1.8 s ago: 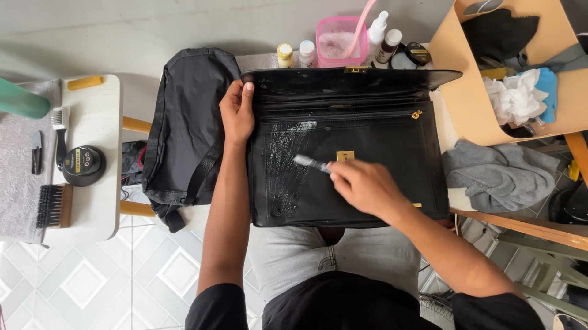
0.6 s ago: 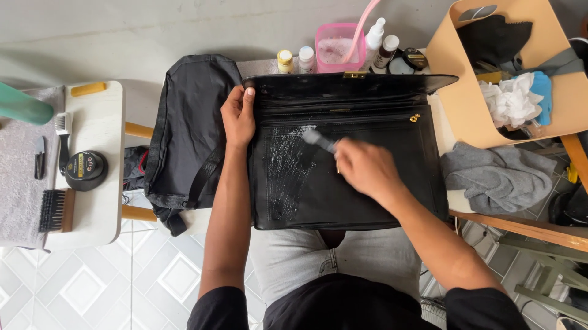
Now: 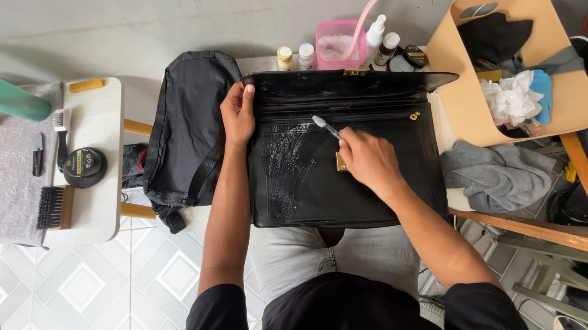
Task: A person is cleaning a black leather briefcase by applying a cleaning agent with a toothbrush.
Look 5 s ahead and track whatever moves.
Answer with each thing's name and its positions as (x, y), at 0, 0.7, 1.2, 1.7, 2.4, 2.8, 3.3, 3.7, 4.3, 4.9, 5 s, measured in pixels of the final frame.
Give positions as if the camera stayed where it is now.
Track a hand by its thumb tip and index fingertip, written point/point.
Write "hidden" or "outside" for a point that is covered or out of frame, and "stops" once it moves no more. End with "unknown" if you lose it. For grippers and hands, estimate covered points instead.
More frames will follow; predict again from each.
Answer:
toothbrush with white head: (334, 132) (312, 138) (305, 126) (299, 141) (349, 158) (347, 162) (346, 160) stops
right hand: (342, 143)/(345, 143) (325, 146)/(324, 146) (316, 131)/(316, 133) (310, 143)/(306, 143) (364, 162)/(361, 161) (361, 167)/(360, 164) (360, 165)/(360, 163) (361, 163)/(359, 161) stops

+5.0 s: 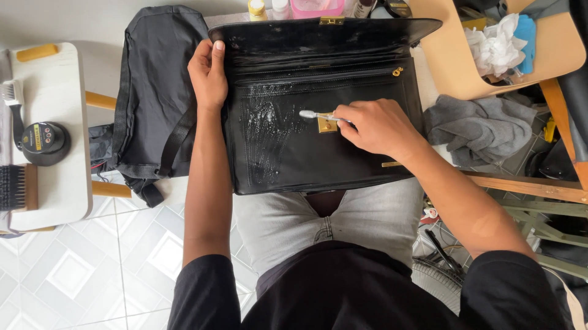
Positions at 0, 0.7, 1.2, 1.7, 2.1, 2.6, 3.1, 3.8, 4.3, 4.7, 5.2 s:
toothbrush with white head: (328, 116) (318, 106) (308, 103) (301, 100) (298, 115) (290, 131) (277, 165) (270, 153) (264, 115) (262, 123) (342, 27)
black leather briefcase: (326, 111) (326, 111) (326, 111) (327, 112) (327, 112) (327, 111) (325, 110) (324, 115) (325, 115) (326, 115) (326, 123)
left hand: (219, 44)/(228, 47) (221, 43)/(230, 48) (221, 43)/(229, 48) (220, 44)/(229, 48) (221, 44)/(230, 48) (219, 46)/(227, 52) (219, 46)/(227, 51) (217, 48)/(225, 53) (219, 48)/(226, 52) (219, 48)/(228, 51) (221, 71)/(232, 58)
right hand: (345, 120)/(341, 117) (334, 110)/(334, 109) (323, 105)/(325, 106) (316, 102)/(315, 101) (312, 116)/(308, 114) (307, 133)/(303, 131) (296, 164)/(288, 164) (287, 150)/(284, 150) (279, 117)/(278, 116) (277, 121)/(276, 120) (347, 27)/(347, 15)

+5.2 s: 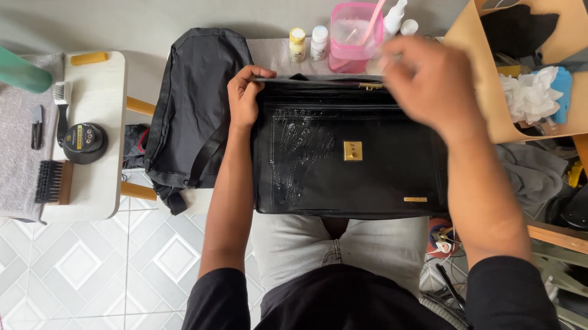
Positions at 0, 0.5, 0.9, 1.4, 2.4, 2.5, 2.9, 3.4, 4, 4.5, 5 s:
toothbrush with white head: (382, 62) (386, 43) (388, 31) (407, 21) (308, 181) (329, 147) (330, 138) (324, 133) (317, 119) (302, 120) (296, 138)
left hand: (258, 86)/(270, 75) (257, 90)/(267, 82) (260, 83)/(270, 75) (262, 73)/(267, 71) (264, 72)/(269, 73) stops
right hand: (387, 63)/(389, 52) (368, 32)/(370, 42) (396, 27)/(395, 35) (431, 35)/(415, 36) (324, 186)/(316, 180) (345, 159)/(339, 149) (340, 154)/(341, 152) (336, 146)/(337, 145) (330, 129)/(329, 134) (319, 126)/(312, 131) (309, 143)/(309, 147)

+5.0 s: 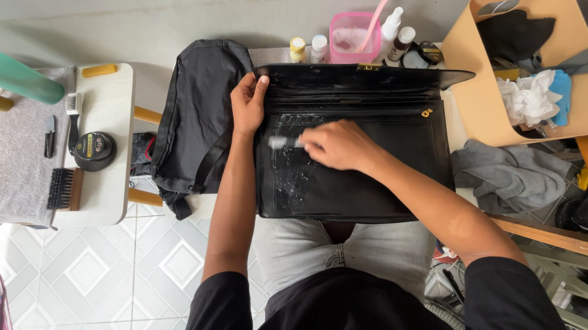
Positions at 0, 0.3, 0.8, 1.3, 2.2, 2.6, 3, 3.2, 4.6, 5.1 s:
toothbrush with white head: (297, 142) (304, 138) (300, 160) (306, 120) (304, 129) (299, 160) (313, 138) (304, 161) (310, 157) (304, 164)
right hand: (310, 146)/(310, 150) (319, 145)/(316, 148) (314, 167)/(315, 167) (323, 127)/(314, 130) (316, 137)/(313, 139) (313, 165)/(310, 164) (329, 144)/(325, 144) (319, 165)/(317, 166) (323, 168)/(320, 163) (317, 175)/(311, 170)

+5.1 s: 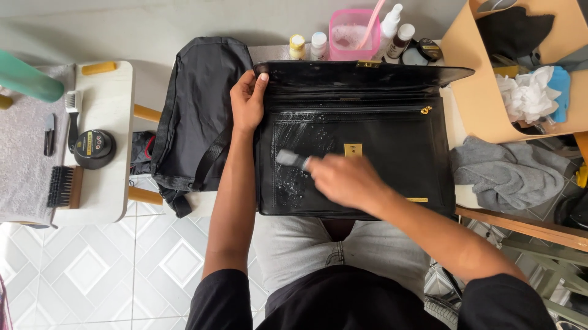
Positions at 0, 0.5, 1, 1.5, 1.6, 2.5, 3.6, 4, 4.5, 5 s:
toothbrush with white head: (304, 163) (313, 161) (339, 129) (306, 183) (313, 171) (356, 120) (367, 123) (362, 132) (328, 174) (360, 120)
right hand: (317, 174)/(311, 169) (324, 171)/(322, 166) (349, 146)/(351, 142) (321, 192)/(321, 192) (327, 183)/(329, 182) (363, 133)/(369, 133) (375, 137)/(378, 137) (372, 150)/(373, 147) (343, 184)/(344, 185) (370, 135)/(375, 137)

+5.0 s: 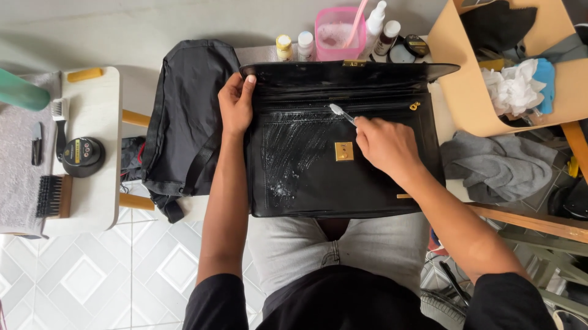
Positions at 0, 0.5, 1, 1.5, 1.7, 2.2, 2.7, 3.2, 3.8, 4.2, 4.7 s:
toothbrush with white head: (350, 118) (319, 172) (327, 180) (355, 136) (325, 182) (366, 121) (337, 148) (335, 143) (315, 172) (300, 195) (310, 174)
right hand: (360, 132)/(365, 134) (332, 184)/(333, 181) (341, 190)/(340, 188) (367, 152)/(370, 153) (341, 193)/(341, 192) (375, 137)/(378, 135) (351, 164)/(354, 163) (349, 157)/(353, 156) (328, 185)/(327, 183) (315, 205)/(304, 198) (327, 184)/(320, 173)

